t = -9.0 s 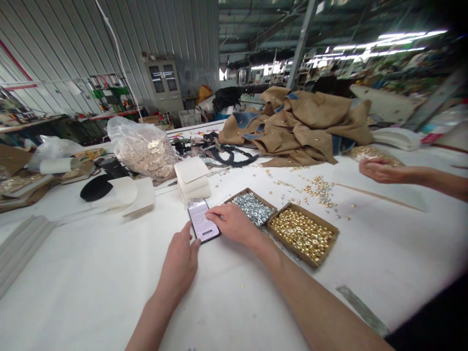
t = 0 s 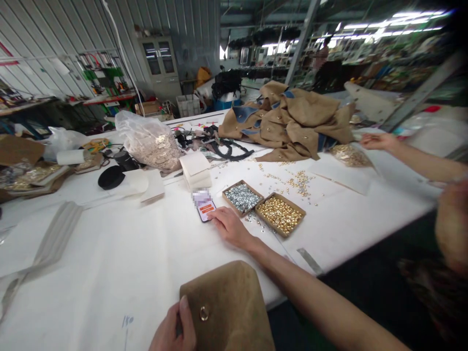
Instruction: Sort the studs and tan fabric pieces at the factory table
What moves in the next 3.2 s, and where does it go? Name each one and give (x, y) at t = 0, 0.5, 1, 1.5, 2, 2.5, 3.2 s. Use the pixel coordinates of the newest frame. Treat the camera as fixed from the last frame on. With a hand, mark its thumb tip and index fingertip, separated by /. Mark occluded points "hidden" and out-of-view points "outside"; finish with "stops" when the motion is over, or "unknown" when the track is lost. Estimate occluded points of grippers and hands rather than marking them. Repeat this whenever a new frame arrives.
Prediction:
tan fabric piece with gold rings: (225, 307) (226, 308) (226, 309) (228, 312) outside outside (203, 346)
right hand: (213, 221)/(207, 217) (217, 214)/(211, 206) (220, 213)/(215, 208) outside (260, 311)/(260, 325) (248, 230)/(232, 247) outside/(255, 327)

